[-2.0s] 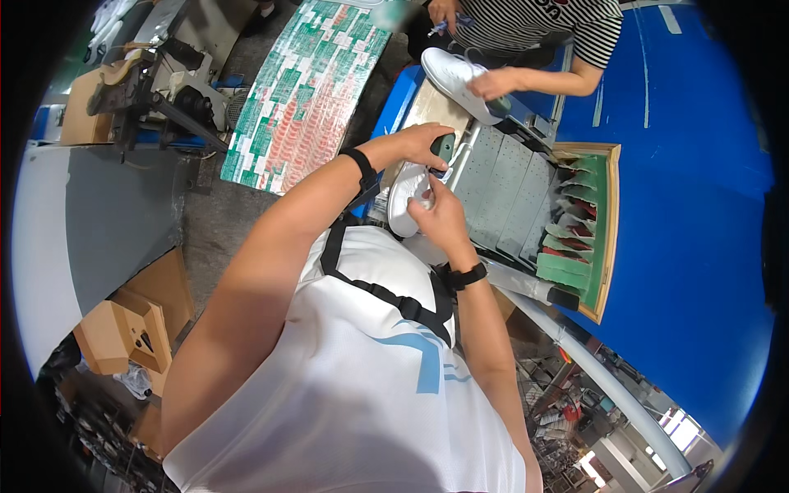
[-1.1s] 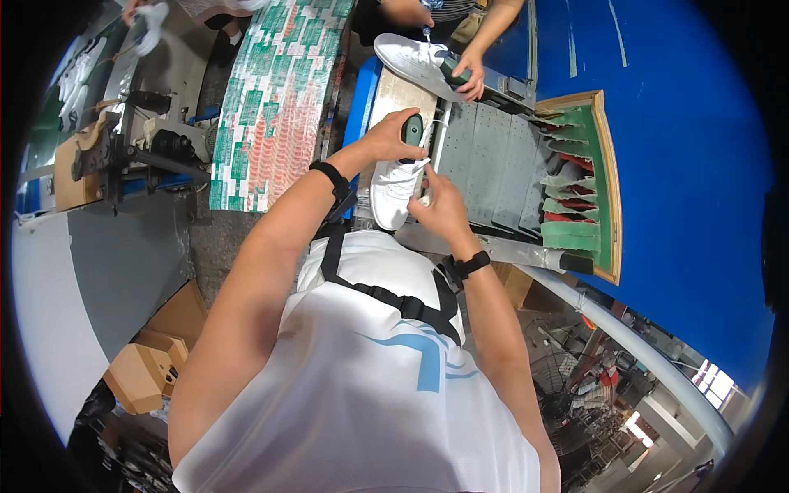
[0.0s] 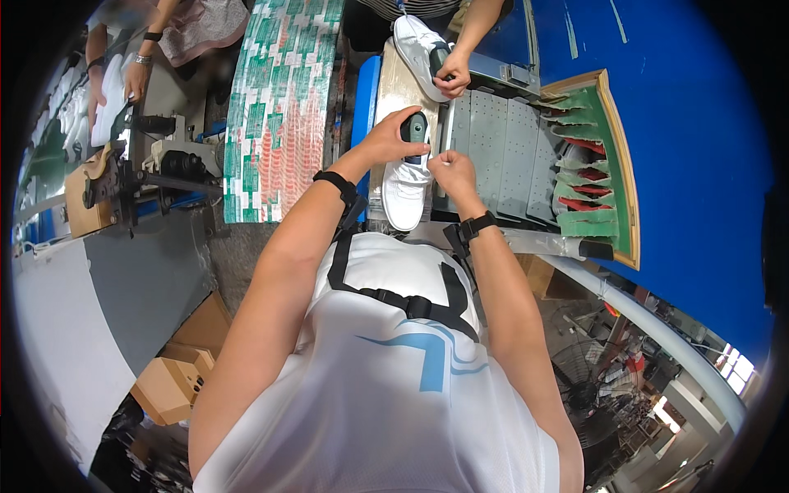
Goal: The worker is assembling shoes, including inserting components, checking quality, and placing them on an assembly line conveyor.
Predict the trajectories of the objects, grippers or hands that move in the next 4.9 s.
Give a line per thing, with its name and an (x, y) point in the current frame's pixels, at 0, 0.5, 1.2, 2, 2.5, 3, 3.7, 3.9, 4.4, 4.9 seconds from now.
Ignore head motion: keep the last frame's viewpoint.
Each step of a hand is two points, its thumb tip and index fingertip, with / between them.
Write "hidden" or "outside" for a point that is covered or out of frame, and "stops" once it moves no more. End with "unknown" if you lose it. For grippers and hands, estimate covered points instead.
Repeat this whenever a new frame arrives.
small whitish bottle: (463, 198) (446, 212) (431, 228) (432, 229) (429, 227) (428, 218) (427, 235) (431, 233) (448, 167) hidden
right hand: (430, 161)/(435, 165) (435, 216)/(441, 209) (426, 228)/(439, 187) (422, 236)/(428, 196) (419, 235)/(425, 196) (422, 218)/(434, 183) (418, 238)/(430, 199) (426, 232)/(439, 195) (436, 168)/(450, 149) (429, 178)/(428, 176)

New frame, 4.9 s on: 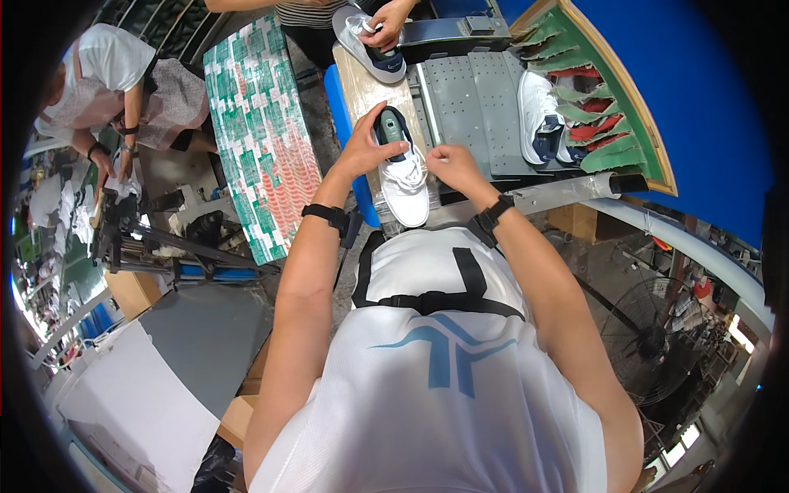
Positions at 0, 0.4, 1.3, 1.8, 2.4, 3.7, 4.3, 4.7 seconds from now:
white sneaker with green last: (402, 169) (385, 166) (271, 119) (220, 50) stops
pair of white sneakers: (547, 120) (547, 120) (547, 120) (547, 120) (538, 115) (270, 195) (271, 209) (276, 197)
left hand: (407, 148)/(383, 105) (394, 162)/(358, 132) (282, 129)/(271, 96) (508, 139)/(499, 113) (521, 169)/(544, 149) (308, 186)/(291, 185) (299, 188)/(281, 196) (308, 173)/(293, 177)
right hand: (427, 163)/(426, 161) (407, 185)/(408, 175) (461, 208)/(456, 196) (470, 230)/(467, 212) (525, 230)/(519, 220) (470, 238)/(463, 231) (465, 228)/(460, 220) (463, 230)/(459, 220)

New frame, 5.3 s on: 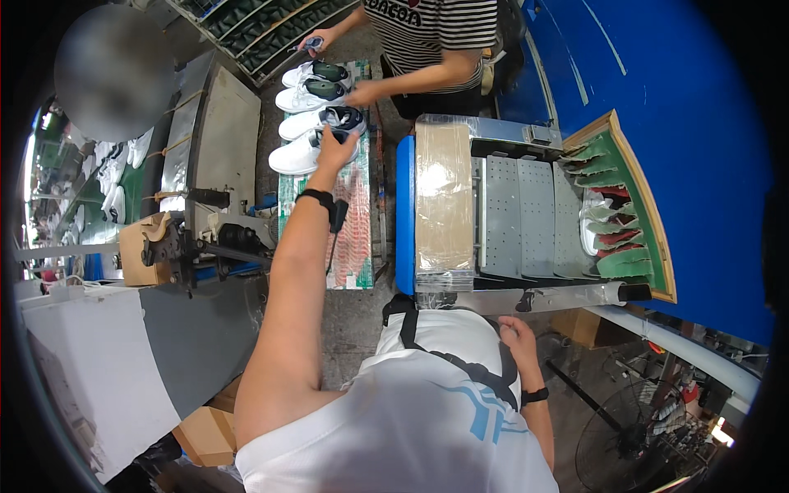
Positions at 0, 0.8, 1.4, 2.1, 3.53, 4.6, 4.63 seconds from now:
white sneaker with green last: hidden (656, 248) (656, 248) (656, 248) (656, 248) (456, 210) (453, 209)
small whitish bottle: hidden hidden hidden (481, 273) (446, 276) (518, 283) (519, 285)
left hand: (357, 132)/(326, 124) (497, 277)/(500, 270) (480, 274)/(480, 266) (486, 300)/(495, 273) (456, 287)/(455, 270) (472, 243)/(478, 198) (466, 236)/(473, 191)
right hand: (503, 331)/(503, 321) (515, 322)/(514, 313) (520, 312)/(516, 307) (490, 276)/(500, 261) (605, 245)/(611, 243) (513, 266)/(506, 267) (514, 269)/(506, 270)

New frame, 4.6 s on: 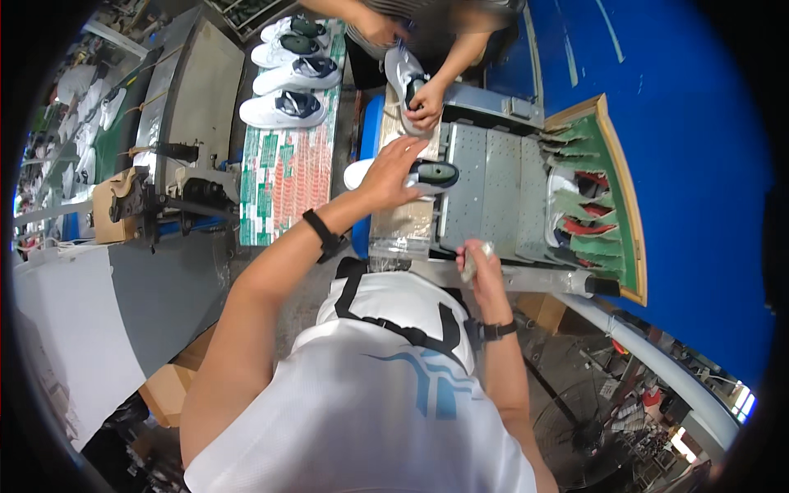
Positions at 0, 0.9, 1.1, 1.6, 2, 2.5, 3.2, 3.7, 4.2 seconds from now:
white sneaker with green last: (401, 176) (397, 228) (395, 231) (396, 233) (401, 229) stops
small whitish bottle: (475, 260) (431, 225) (450, 260) (412, 265) (398, 257) (410, 285) (428, 267) (444, 304) (433, 268)
left hand: (420, 205)/(431, 158) (396, 222)/(384, 204) (362, 206)/(366, 199) (418, 218)/(406, 159) (414, 213)/(418, 159) (413, 215)/(418, 159) (418, 209)/(407, 160) stops
right hand: (470, 244)/(462, 243) (414, 224)/(422, 216) (441, 242)/(443, 237) (405, 267)/(409, 225) (389, 259)/(391, 241) (409, 304)/(395, 275) (420, 272)/(431, 234) (430, 309)/(441, 271) (421, 278)/(432, 241)

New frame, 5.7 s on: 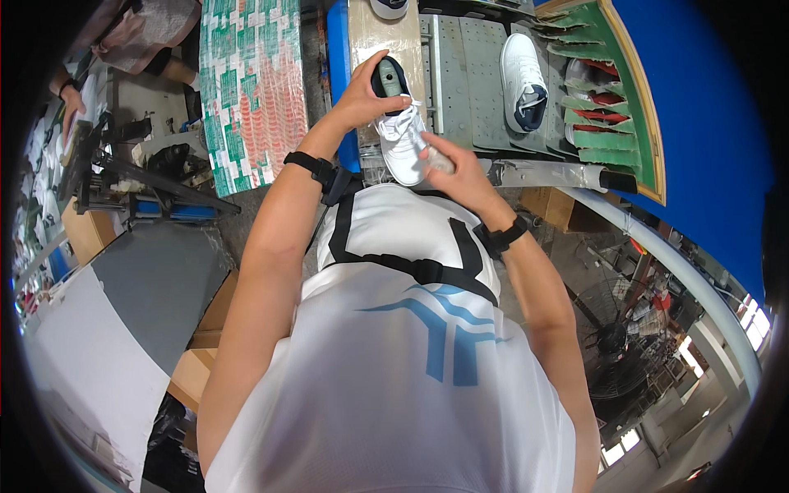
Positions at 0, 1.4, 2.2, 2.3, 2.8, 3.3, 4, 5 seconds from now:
white sneaker with green last: (399, 123) (262, 82) (244, 71) stops
white sneaker with navy lining: (524, 84) (524, 84) (529, 80) (529, 78) (326, 120) (239, 110) (244, 138) (242, 148)
small whitish bottle: (436, 160) (429, 174) (462, 189) (465, 188) (447, 186) (431, 184) (445, 182) (437, 184)
left hand: (409, 104)/(387, 52) (261, 87)/(252, 57) (504, 136)/(513, 114) (501, 130)/(502, 111) (331, 126)/(323, 129) (293, 109)/(272, 96) (296, 128)/(284, 134) (281, 142)/(265, 134)
right hand: (423, 177)/(422, 141) (419, 182)/(423, 163) (455, 195)/(461, 183) (460, 193)/(465, 183) (441, 191)/(445, 176) (422, 191)/(430, 178) (433, 187)/(440, 173) (429, 191)/(434, 179)

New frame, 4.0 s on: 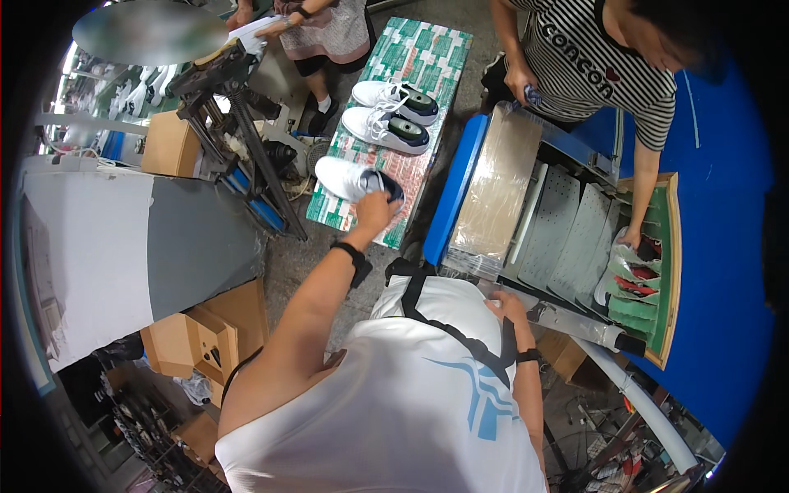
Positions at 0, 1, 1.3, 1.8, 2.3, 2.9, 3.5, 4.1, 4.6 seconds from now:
small whitish bottle: (494, 303) (490, 303) (520, 320) (515, 319) (510, 318) (577, 312) (628, 304) (617, 299) (604, 292)
left hand: (402, 202)/(388, 201) (381, 205)/(369, 190) (417, 220)/(402, 217) (488, 241)/(485, 229) (471, 267)/(469, 258) (466, 253)/(464, 253) (457, 246)/(450, 248) (453, 243)/(447, 244) (452, 241)/(446, 242)
right hand: (484, 304)/(493, 295) (482, 306)/(488, 297) (513, 317)/(514, 309) (511, 319)/(512, 313) (505, 317)/(508, 310) (518, 317)/(516, 311) (624, 297)/(635, 296) (616, 301)/(622, 303) (601, 293)/(608, 299)

